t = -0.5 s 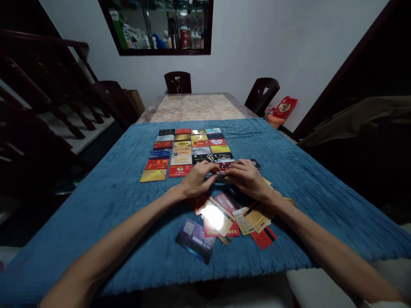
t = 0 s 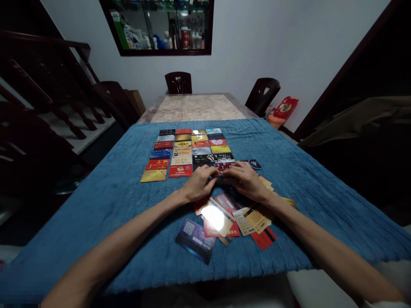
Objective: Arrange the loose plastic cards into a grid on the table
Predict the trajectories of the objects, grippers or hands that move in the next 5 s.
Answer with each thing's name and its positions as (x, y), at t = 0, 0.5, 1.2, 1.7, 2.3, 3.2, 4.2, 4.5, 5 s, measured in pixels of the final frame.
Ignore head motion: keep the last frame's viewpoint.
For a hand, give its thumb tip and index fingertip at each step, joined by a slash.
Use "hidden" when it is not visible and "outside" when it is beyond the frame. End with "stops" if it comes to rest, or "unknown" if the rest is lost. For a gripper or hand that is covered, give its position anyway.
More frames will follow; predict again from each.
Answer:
silver-gray plastic card: (222, 177) (219, 174) (215, 171) (211, 168) (191, 156) (162, 135) stops
left hand: (215, 179)/(219, 179) (207, 171)/(211, 171) (205, 169)/(209, 169) (202, 167)/(207, 164) (187, 167)/(192, 150) (160, 143)/(161, 137) (160, 143)/(163, 140) stops
right hand: (224, 179)/(220, 176) (225, 179)/(220, 166) (227, 175)/(219, 164) (224, 174)/(218, 161) (207, 165)/(200, 152) (176, 142)/(174, 137) (173, 142)/(172, 141) stops

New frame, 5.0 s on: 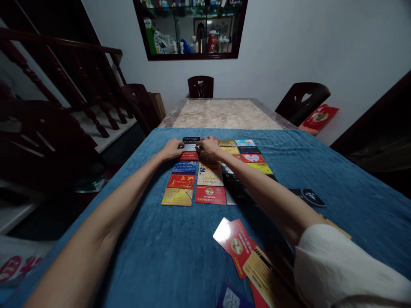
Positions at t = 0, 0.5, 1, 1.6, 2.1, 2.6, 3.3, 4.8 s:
left hand: (183, 150)/(185, 149) (186, 148)/(188, 150) (204, 168)/(205, 170) (230, 219)/(229, 221) (239, 248)/(226, 234) (224, 232)/(216, 228) (234, 256)/(215, 239) (214, 247)/(213, 231)
right hand: (197, 149)/(196, 148) (206, 150)/(203, 150) (221, 166)/(217, 168) (235, 209)/(230, 208) (239, 227)/(228, 222) (240, 230)/(233, 225) (246, 242)/(228, 222) (241, 248)/(228, 222)

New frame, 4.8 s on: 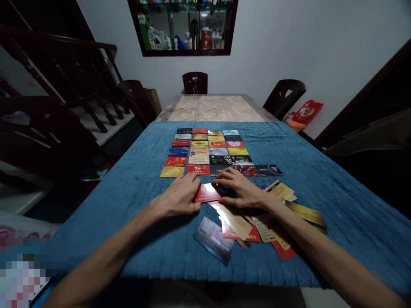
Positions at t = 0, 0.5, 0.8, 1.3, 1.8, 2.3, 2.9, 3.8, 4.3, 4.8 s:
red card with round emblem: (207, 192) (204, 185) (199, 175) (199, 170) stops
blue-purple plastic card: (215, 240) (215, 240) (215, 240) (215, 240) (215, 240) (215, 240) (215, 240) (214, 241) (212, 239) (205, 220)
left hand: (198, 201)/(198, 192) (194, 192)/(197, 185) (190, 182)/(195, 172) (190, 176)/(194, 169) (192, 175)/(195, 170) (192, 174)/(195, 172) (193, 175)/(196, 174) (213, 232)/(215, 222) (199, 252)/(211, 221) (194, 226)/(198, 210)
right hand: (217, 200)/(210, 186) (215, 193)/(209, 182) (209, 183)/(205, 173) (206, 176)/(203, 169) (207, 176)/(204, 171) (207, 176)/(205, 171) (206, 172)/(205, 169) (219, 237)/(217, 224) (214, 236)/(213, 221) (211, 208)/(212, 205)

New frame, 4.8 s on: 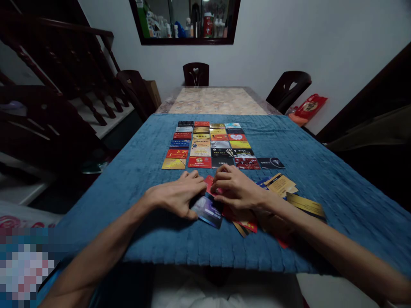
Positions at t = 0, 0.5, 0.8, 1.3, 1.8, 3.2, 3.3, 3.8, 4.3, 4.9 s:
blue-purple plastic card: (207, 210) (200, 193) (205, 191) (208, 181) (210, 178) (210, 179) (210, 179) (221, 171) (239, 171) (262, 150)
left hand: (196, 216)/(199, 201) (190, 199)/(192, 183) (197, 201)/(197, 184) (198, 183)/(203, 182) (197, 179)/(204, 178) (196, 177)/(205, 174) (196, 177)/(205, 173) (213, 180)/(215, 165) (229, 180)/(230, 164) (251, 157)/(250, 144)
right hand: (212, 199)/(213, 196) (212, 209)/(205, 192) (218, 190)/(209, 190) (218, 181)/(217, 184) (220, 182)/(213, 168) (221, 182)/(213, 172) (222, 180)/(214, 171) (233, 171)/(224, 163) (250, 170)/(241, 160) (269, 156)/(264, 139)

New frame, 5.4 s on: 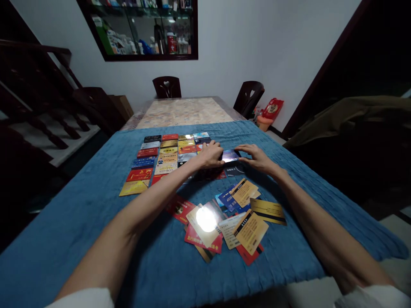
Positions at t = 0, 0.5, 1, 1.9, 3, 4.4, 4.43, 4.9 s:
tan card with black stripe: (243, 192) (243, 192) (243, 192) (243, 192) (239, 193) (228, 183) stops
left hand: (223, 163)/(220, 158) (225, 164)/(222, 160) (225, 163)/(221, 161) (233, 168)/(230, 165) (232, 200)/(233, 198) (214, 184)/(223, 184) stops
right hand: (236, 158)/(232, 152) (238, 161)/(232, 155) (238, 161)/(233, 156) (241, 158)/(236, 156) (242, 186)/(236, 183) (238, 185)/(235, 187) stops

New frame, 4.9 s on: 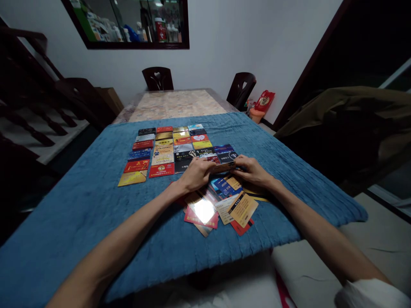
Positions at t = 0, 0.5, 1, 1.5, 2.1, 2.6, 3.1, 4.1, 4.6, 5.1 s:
tan card with black stripe: (222, 169) (224, 166) (219, 166) (208, 169) (201, 173) (199, 172) (199, 170) (174, 155) (166, 151) (166, 153)
left hand: (209, 170)/(216, 170) (211, 172)/(216, 173) (212, 163)/(216, 159) (199, 168)/(201, 170) (186, 177)/(194, 168) (185, 177)/(192, 166) (187, 178)/(191, 163) (163, 162)/(169, 152) (157, 156)/(160, 152) (157, 155)/(162, 150)
right hand: (231, 171)/(228, 172) (233, 164)/(231, 165) (227, 164)/(224, 165) (211, 168)/(209, 169) (210, 170)/(203, 166) (206, 176)/(201, 164) (207, 174)/(201, 161) (179, 160)/(174, 150) (170, 154)/(170, 150) (170, 153)/(170, 152)

